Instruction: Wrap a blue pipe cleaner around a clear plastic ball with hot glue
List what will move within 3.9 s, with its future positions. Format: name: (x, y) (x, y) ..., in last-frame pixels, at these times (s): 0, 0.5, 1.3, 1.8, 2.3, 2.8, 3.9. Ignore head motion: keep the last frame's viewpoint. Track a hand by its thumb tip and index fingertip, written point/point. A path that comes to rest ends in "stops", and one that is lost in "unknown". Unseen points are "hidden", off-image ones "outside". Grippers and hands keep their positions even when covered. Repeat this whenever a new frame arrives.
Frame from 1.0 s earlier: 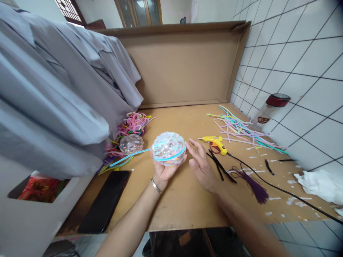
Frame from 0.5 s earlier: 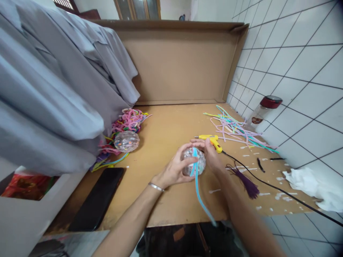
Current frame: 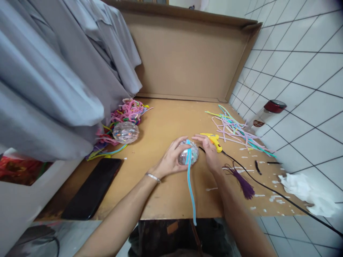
clear plastic ball: (188, 153) (185, 151) (184, 150) (184, 150) (182, 149) (177, 146) (177, 148)
blue pipe cleaner: (189, 175) (193, 174) (200, 159) (201, 159) (197, 163) (184, 128) (192, 131)
yellow hot glue gun: (213, 139) (213, 139) (213, 139) (213, 139) (213, 139) (211, 138) (206, 135)
left hand: (191, 166)/(192, 148) (190, 161)/(187, 142) (188, 158)/(187, 141) (188, 158)/(186, 141) (186, 157)/(185, 141) (182, 146)/(174, 136) (183, 148)/(175, 136)
right hand: (204, 139)/(191, 140) (195, 145)/(187, 144) (186, 149)/(186, 149) (186, 150)/(185, 150) (185, 151)/(184, 152) (209, 138)/(214, 136) (201, 139)/(208, 137)

